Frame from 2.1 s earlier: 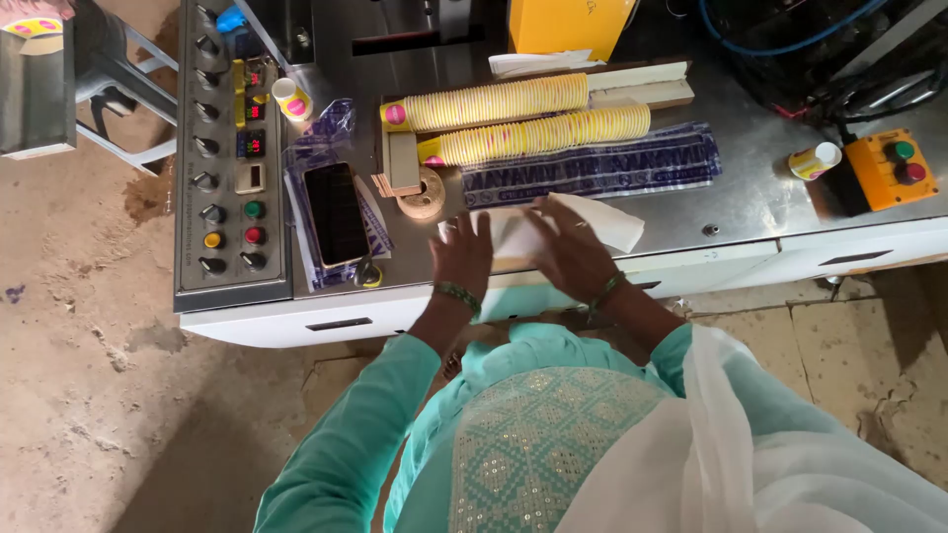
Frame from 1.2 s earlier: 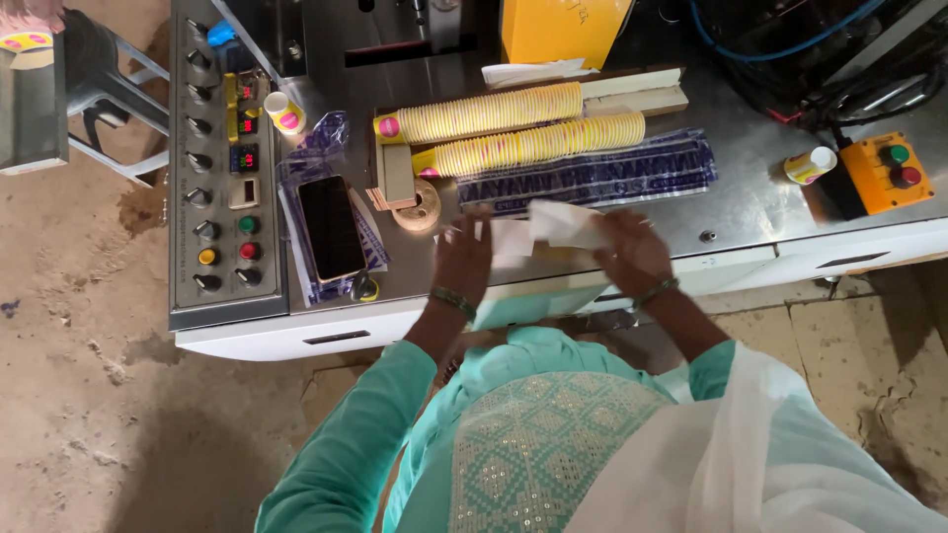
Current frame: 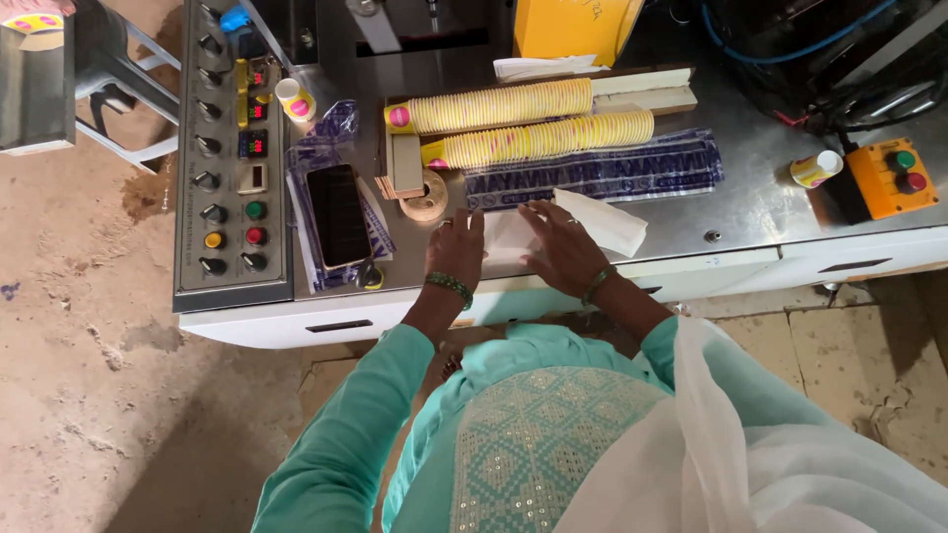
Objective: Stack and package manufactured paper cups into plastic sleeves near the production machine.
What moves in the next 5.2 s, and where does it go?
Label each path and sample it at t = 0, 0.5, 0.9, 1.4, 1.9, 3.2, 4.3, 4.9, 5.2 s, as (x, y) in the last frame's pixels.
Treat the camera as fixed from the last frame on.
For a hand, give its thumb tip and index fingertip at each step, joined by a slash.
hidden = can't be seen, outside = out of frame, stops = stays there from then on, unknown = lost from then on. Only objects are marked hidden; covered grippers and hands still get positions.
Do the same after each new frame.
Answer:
white paper cup blank: (507, 237) (527, 274) (532, 284) (539, 289) (585, 218) hidden hidden hidden hidden
white paper cup blank: hidden hidden hidden hidden hidden hidden (523, 283) (587, 198) hidden
left hand: (482, 252)/(476, 213) (509, 299)/(503, 256) (508, 293)/(509, 275) (515, 305)/(514, 300) (482, 259)/(472, 216) (498, 271)/(499, 222) (498, 291)/(499, 272) (471, 244)/(472, 213) (466, 252)/(466, 216)
right hand: (522, 260)/(525, 205) (549, 299)/(545, 247) (554, 305)/(542, 265) (559, 307)/(553, 289) (601, 252)/(612, 217) (585, 266)/(587, 236) (539, 305)/(537, 268) (606, 228)/(620, 198) (582, 241)/(597, 201)

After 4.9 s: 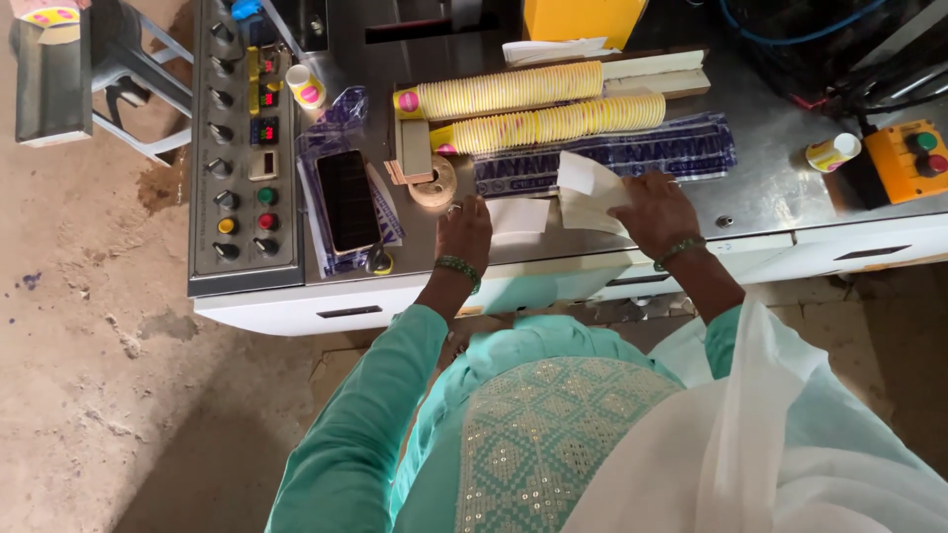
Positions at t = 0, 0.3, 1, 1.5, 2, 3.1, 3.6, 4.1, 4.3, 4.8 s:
stack of white paper cup blanks: (590, 209) (590, 209) (590, 209) (590, 209) (626, 185) (761, 195) (770, 155) (763, 114) (740, 134) hidden
white paper cup blank: hidden hidden (532, 268) (597, 162) hidden hidden hidden hidden hidden hidden
left hand: (476, 231)/(476, 199) (471, 238)/(470, 202) (501, 283)/(505, 268) (467, 237)/(466, 204) (520, 248)/(517, 191) (614, 259)/(618, 207) (616, 233)/(623, 193) (612, 233)/(609, 195) (628, 243)/(622, 191) (701, 152)/(669, 109)
right hand: (612, 210)/(626, 179) (587, 224)/(602, 183) (556, 279)/(551, 264) (612, 194)/(630, 160) (595, 221)/(612, 159) (635, 237)/(639, 220) (645, 235)/(639, 191) (638, 229)/(625, 179) (622, 232)/(621, 220) (708, 163)/(760, 136)

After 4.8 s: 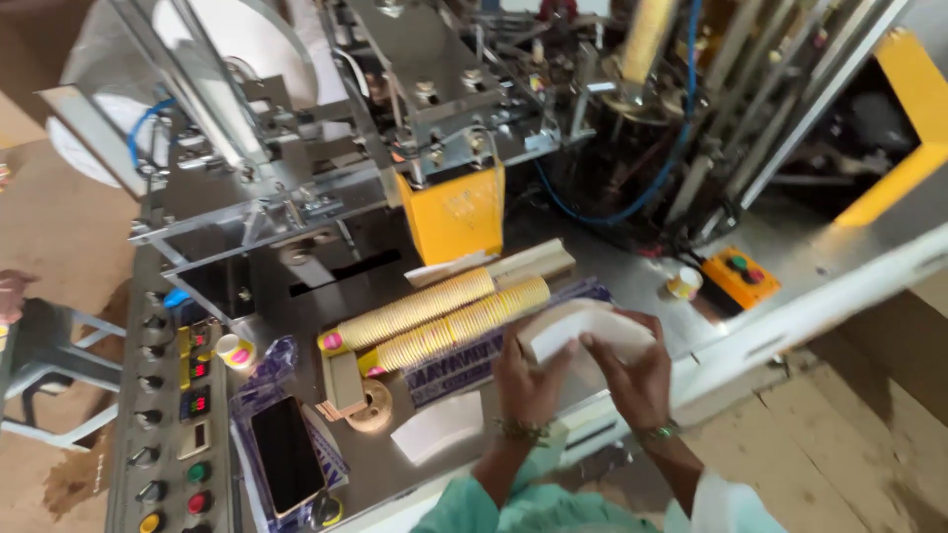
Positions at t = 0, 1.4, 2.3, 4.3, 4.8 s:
stack of white paper cup blanks: (584, 329) (594, 366) (568, 371) outside (199, 79)
left hand: (574, 344)/(540, 315) (611, 420)/(597, 357) (558, 386)/(554, 348) outside (134, 37)/(148, 51)
right hand: (583, 349)/(612, 319) (585, 385)/(590, 356) (567, 392)/(568, 359) unknown

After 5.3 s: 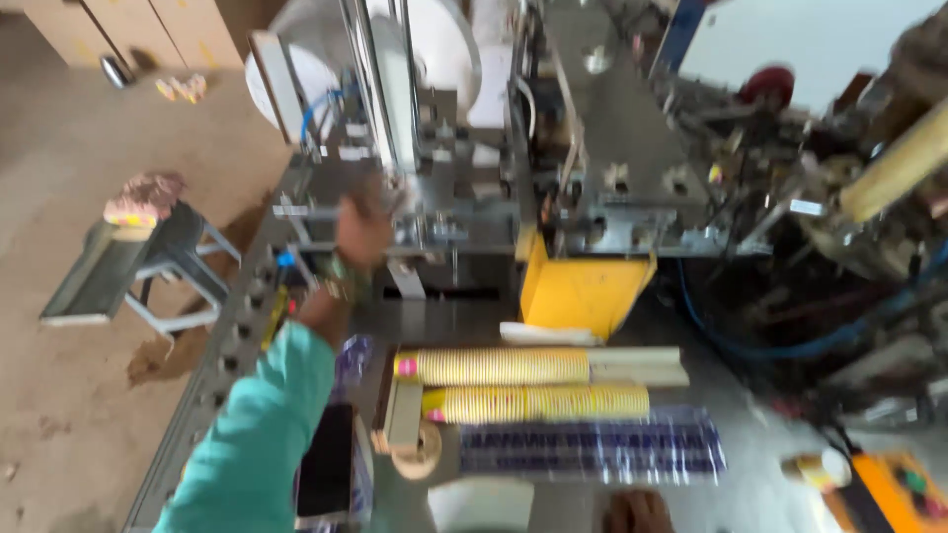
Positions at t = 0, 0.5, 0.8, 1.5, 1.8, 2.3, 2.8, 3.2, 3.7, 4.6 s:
stack of white paper cup blanks: hidden hidden hidden hidden (585, 514) outside stops
white paper cup blank: hidden hidden hidden hidden hidden (491, 508) outside (588, 492) hidden hidden
white paper cup blank: hidden hidden hidden hidden hidden hidden hidden hidden outside (565, 502)
left hand: (392, 197)/(391, 183) (461, 516)/(465, 475) (462, 519)/(463, 478) outside (465, 520)/(465, 469) (459, 517)/(456, 477) outside (467, 499)/(469, 466) outside/(484, 518) (483, 502)/(494, 463)

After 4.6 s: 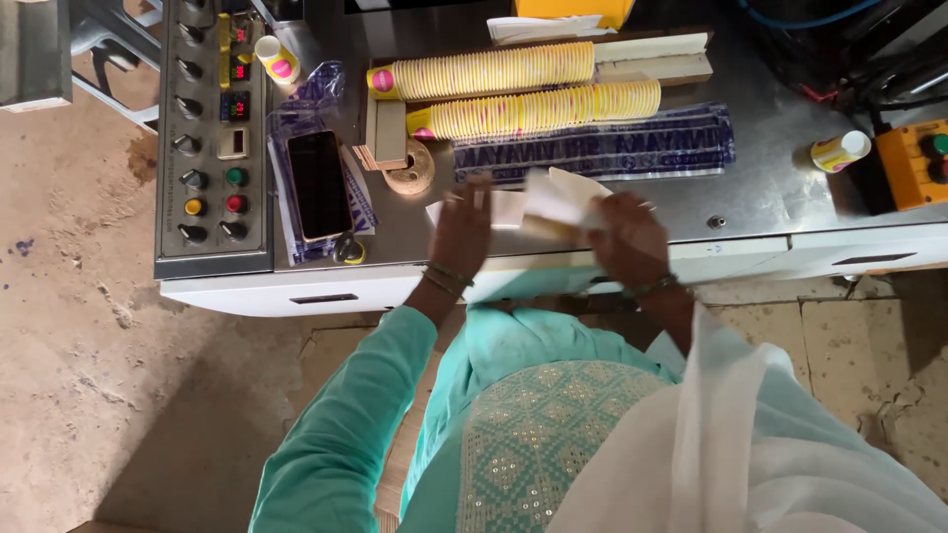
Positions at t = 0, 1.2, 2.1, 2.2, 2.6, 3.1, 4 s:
thin pile of white paper cup blanks: (496, 209) (496, 209) (496, 209) (496, 209) (496, 209) (501, 220) (513, 265)
white paper cup blank: hidden hidden (526, 259) (527, 260) (543, 247) hidden hidden
left hand: (477, 219)/(484, 180) (498, 248)/(503, 221) (510, 282)/(500, 241) (507, 275)/(502, 247) (514, 257)/(511, 239) (484, 247)/(461, 212) (486, 273)/(486, 260)
right hand: (586, 237)/(592, 210) (573, 256)/(570, 231) (546, 282)/(538, 237) (547, 279)/(540, 238) (565, 256)/(563, 238) (562, 232)/(572, 192) (537, 278)/(527, 250)

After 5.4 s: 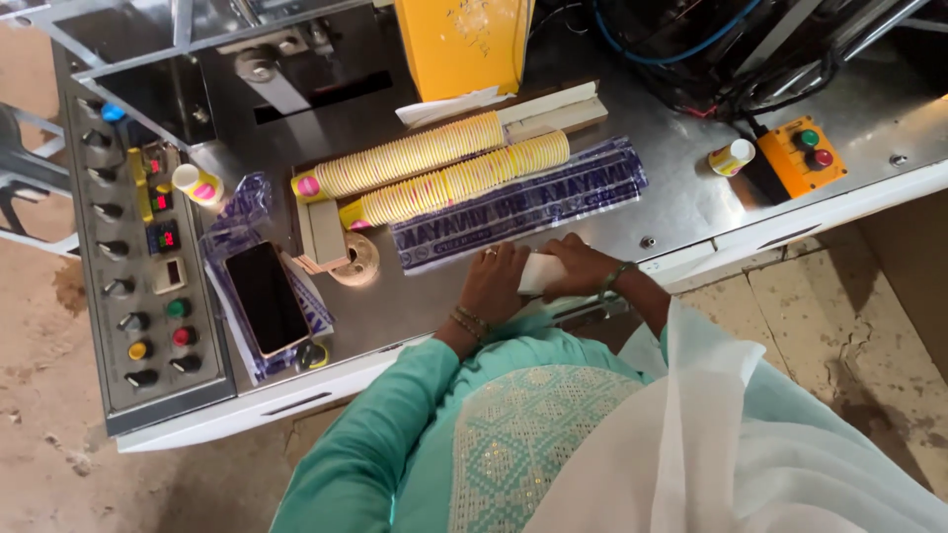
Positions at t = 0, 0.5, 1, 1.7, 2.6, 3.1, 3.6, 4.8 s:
stack of white paper cup blanks: (541, 272) (528, 262) (521, 249) (515, 230) (589, 152) (521, 202) (502, 222) (485, 252)
left hand: (535, 295)/(528, 250) (523, 286)/(520, 243) (521, 270)/(518, 239) (526, 268)/(511, 234) (585, 184)/(567, 139) (531, 232)/(552, 177) (539, 203)/(507, 151) (512, 261)/(506, 240)
right hand: (548, 301)/(542, 256) (553, 284)/(539, 240) (538, 273)/(526, 229) (537, 254)/(548, 213) (596, 187)/(651, 141) (542, 255)/(578, 185) (535, 260)/(565, 217) (508, 263)/(491, 241)

